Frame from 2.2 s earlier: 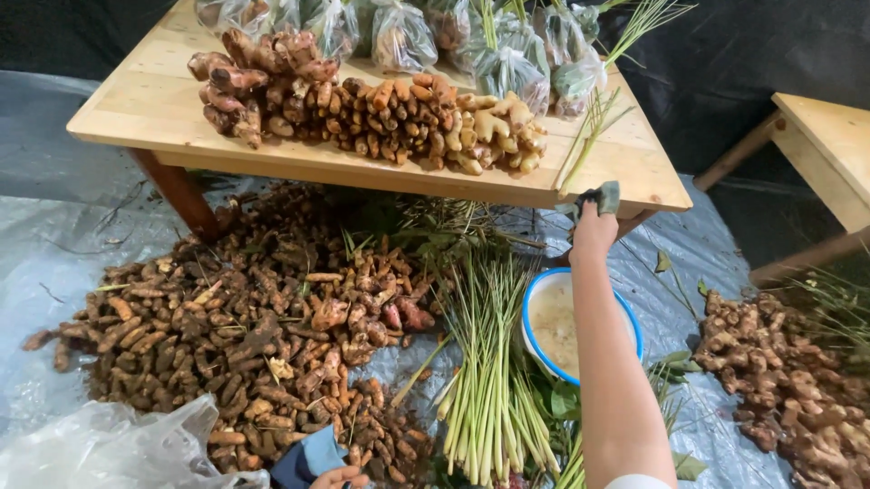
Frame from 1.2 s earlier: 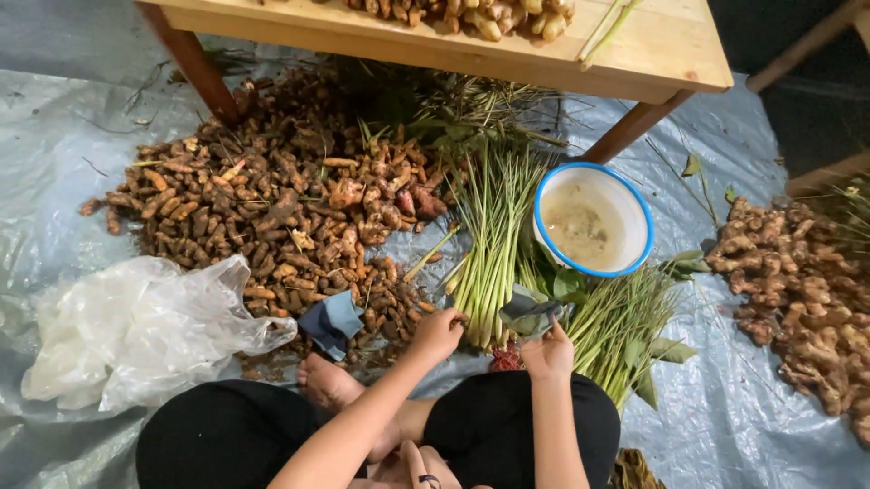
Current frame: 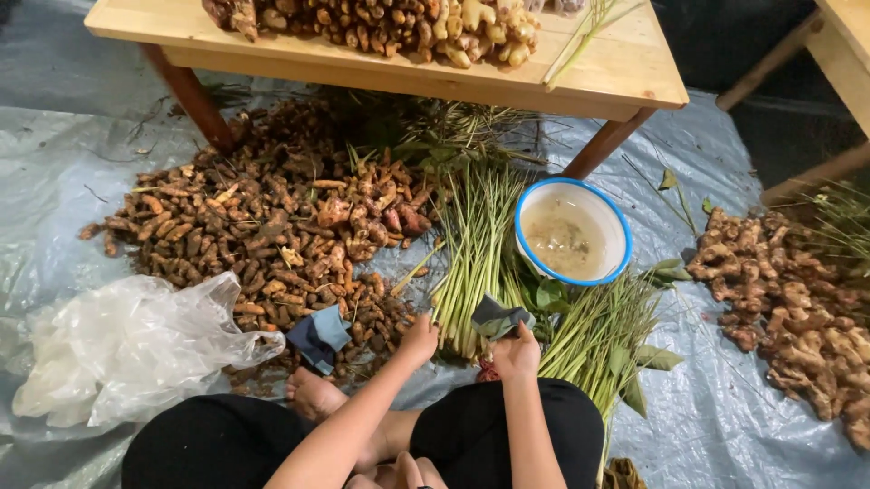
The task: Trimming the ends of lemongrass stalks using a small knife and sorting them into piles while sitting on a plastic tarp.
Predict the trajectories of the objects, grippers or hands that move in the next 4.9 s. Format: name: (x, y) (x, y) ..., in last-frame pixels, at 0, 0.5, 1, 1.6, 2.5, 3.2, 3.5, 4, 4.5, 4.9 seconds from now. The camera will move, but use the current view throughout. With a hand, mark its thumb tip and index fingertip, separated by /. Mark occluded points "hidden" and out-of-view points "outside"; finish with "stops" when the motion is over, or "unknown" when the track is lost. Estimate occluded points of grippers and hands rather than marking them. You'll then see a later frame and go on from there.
dark grey-green cloth: (499, 319) (421, 309) (434, 309) (493, 262) (403, 303) (422, 308) (408, 334) (369, 380) (361, 385) (367, 379)
thin lemongrass stalk: hidden (427, 309) (423, 325) (406, 341) (430, 267) (439, 272) (436, 260) (310, 224) (233, 229) (193, 230)
left hand: (435, 327)/(433, 327) (387, 377)/(390, 360) (359, 399)/(369, 388) (293, 440)/(313, 435) (360, 372)/(376, 362) (388, 381)/(399, 383) (384, 377)/(383, 391) (350, 347)/(364, 340) (322, 339)/(335, 337) (314, 338)/(327, 336)
right hand: (522, 319)/(513, 311) (443, 319)/(434, 316) (441, 302)/(432, 299) (504, 262)/(494, 259) (424, 309)/(409, 312) (425, 310)/(414, 314) (406, 342)/(398, 349) (370, 387)/(364, 398) (369, 401)/(369, 412) (374, 396)/(382, 410)

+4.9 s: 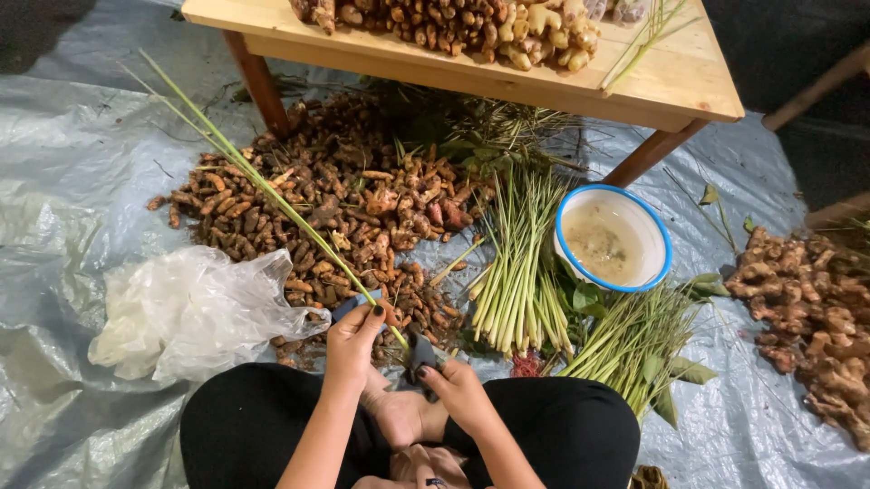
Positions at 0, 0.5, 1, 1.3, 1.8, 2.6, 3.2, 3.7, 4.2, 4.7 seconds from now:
dark grey-green cloth: (420, 357) (438, 352) (442, 351) (439, 353) (429, 353) (455, 327) (535, 289) (565, 276) (580, 297) (464, 356)
thin lemongrass stalk: (279, 201) (315, 178) (304, 178) (356, 206) (386, 220) (491, 252) (467, 327) (435, 340) (429, 281) (520, 211)
left hand: (381, 311)/(392, 310) (414, 338)/(426, 325) (417, 340)/(423, 331) (420, 339)/(416, 334) (424, 345)/(429, 330) (428, 362)/(426, 355) (363, 399)/(369, 408) (309, 411)/(310, 426) (328, 386)/(337, 392) (440, 338)/(455, 331)
right hand: (426, 374)/(432, 388) (436, 366)/(432, 367) (430, 365)/(429, 359) (430, 374)/(428, 365) (433, 371)/(434, 379) (451, 336)/(442, 341) (540, 285)/(529, 282) (573, 270)/(562, 267) (576, 292)/(580, 281) (457, 352)/(454, 335)

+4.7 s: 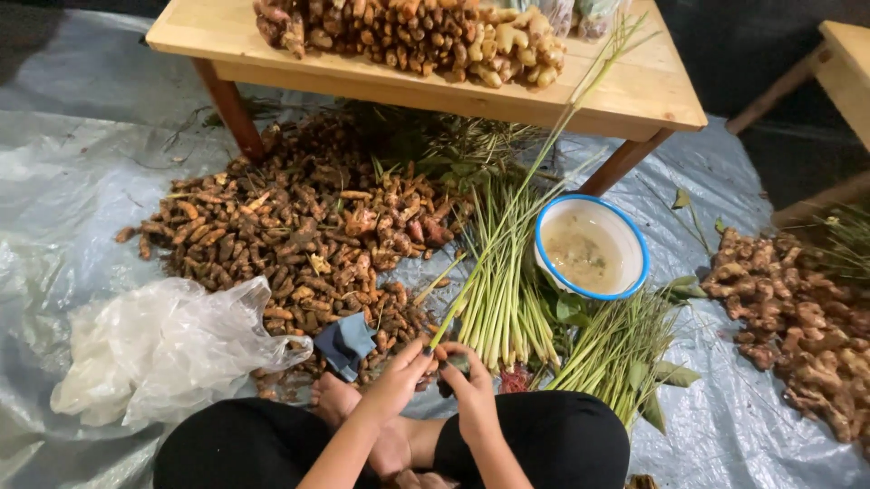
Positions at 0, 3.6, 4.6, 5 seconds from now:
dark grey-green cloth: (453, 372) (552, 222) (531, 334) (553, 330)
left hand: (427, 354)/(443, 347) (406, 341)/(391, 351) (428, 370)/(434, 363) (479, 353)/(486, 348)
right hand: (445, 368)/(441, 350) (556, 214)/(556, 209) (544, 328)/(537, 328) (570, 328)/(577, 328)

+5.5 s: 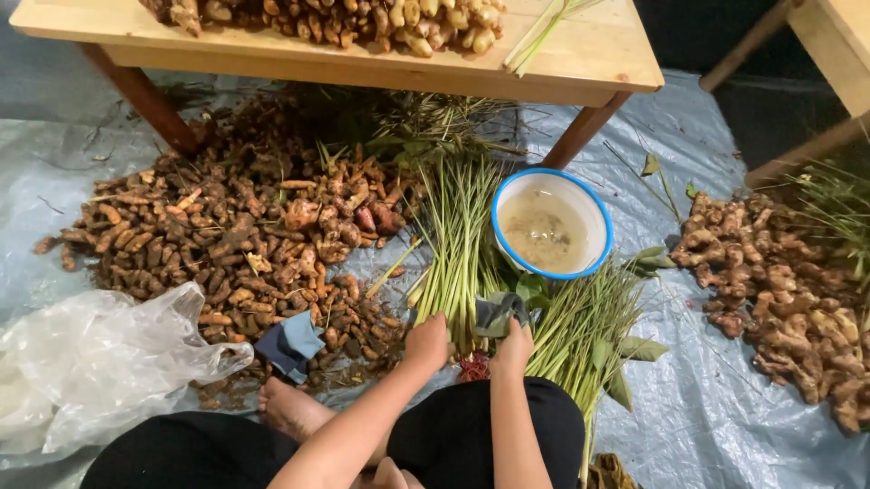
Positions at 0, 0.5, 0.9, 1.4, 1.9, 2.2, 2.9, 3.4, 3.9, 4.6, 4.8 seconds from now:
dark grey-green cloth: (500, 314) (460, 325) (461, 325) (461, 326) (395, 318) (392, 329) (401, 293) (443, 262) (463, 287) (413, 290) (397, 307)
thick lemongrass stalk: hidden (437, 270) (420, 277) (360, 296) (402, 283) (407, 292) (384, 312) (367, 351) (342, 316) (403, 302) (403, 293)
left hand: (452, 345)/(442, 329) (431, 318)/(430, 325) (369, 343)/(364, 351) (283, 399)/(292, 396) (350, 395)/(351, 378) (346, 405)/(347, 382) (300, 437)/(315, 425) (259, 475)/(276, 481) (260, 439)/(284, 435) (341, 416)/(361, 408) (347, 405)/(364, 404)
right hand: (513, 310)/(522, 308) (473, 314)/(483, 309) (474, 321)/(472, 317) (477, 322)/(482, 315) (448, 317)/(404, 308) (398, 328)/(391, 319) (409, 280)/(400, 282) (454, 251)/(445, 247) (477, 283)/(469, 282) (419, 279)/(410, 278) (403, 297)/(392, 297)

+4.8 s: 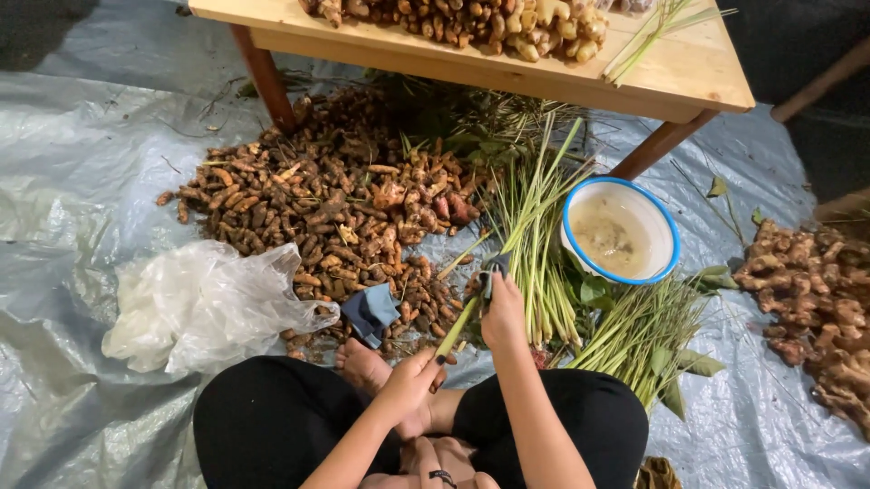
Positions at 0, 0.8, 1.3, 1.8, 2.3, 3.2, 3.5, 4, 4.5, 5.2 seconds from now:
dark grey-green cloth: (489, 281) (447, 330) (446, 340) (451, 353) (446, 352) (451, 347) (478, 340) (458, 333) (454, 354) (449, 343)
thick lemongrass stalk: (496, 269) (451, 211) (410, 209) (398, 209) (391, 208) (405, 200) (350, 203) (421, 205) (414, 211) (448, 219)
left hand: (437, 363)/(451, 365) (428, 310)/(430, 281) (431, 286)/(442, 292) (427, 279)/(438, 278) (424, 279)/(434, 273) (442, 318)/(456, 318) (438, 305)/(443, 303) (455, 316)/(453, 302) (436, 288)/(444, 276) (450, 307)/(454, 315)
right hand: (496, 272)/(485, 272) (445, 335)/(436, 334) (446, 352)/(437, 334) (451, 361)/(441, 352) (449, 369)/(435, 351) (454, 359)/(451, 368) (483, 345)/(465, 349) (455, 345)/(446, 343) (452, 355)/(443, 365) (447, 343)/(440, 345)

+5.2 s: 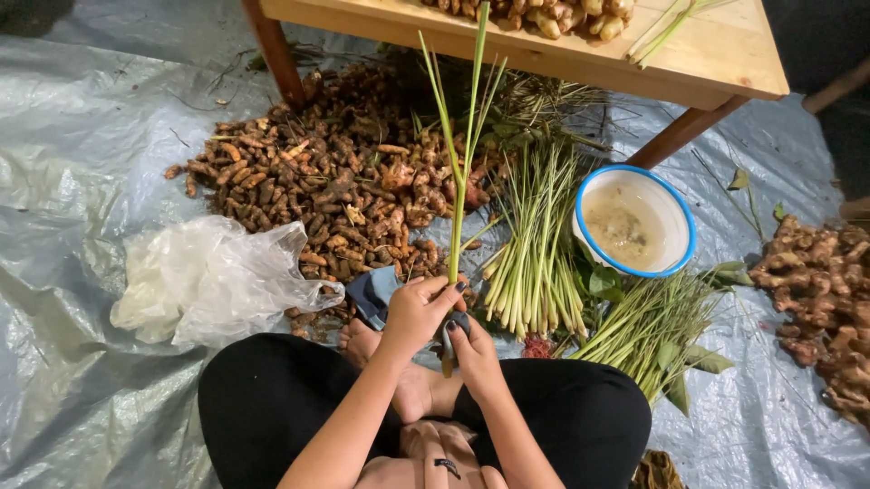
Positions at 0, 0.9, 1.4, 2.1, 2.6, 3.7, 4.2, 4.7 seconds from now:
dark grey-green cloth: (454, 330) (436, 357) (442, 343) (476, 311) (505, 282) (580, 250) (482, 297) (541, 261)
thick lemongrass stalk: (459, 204) (427, 211) (458, 234) (507, 259) (499, 285) (446, 311) (481, 258) (526, 273)
left hand: (457, 293)/(461, 302) (432, 253)/(447, 248) (456, 279)/(467, 283) (455, 341)/(460, 336) (427, 359)/(434, 371) (348, 377)/(350, 392) (414, 339)/(421, 351) (435, 359)/(455, 356)
right hand: (453, 330)/(445, 331) (431, 375)/(417, 351) (441, 355)/(431, 335) (474, 309)/(467, 306) (509, 275)/(503, 271) (595, 240)/(590, 238) (501, 295)/(482, 283) (546, 256)/(538, 248)

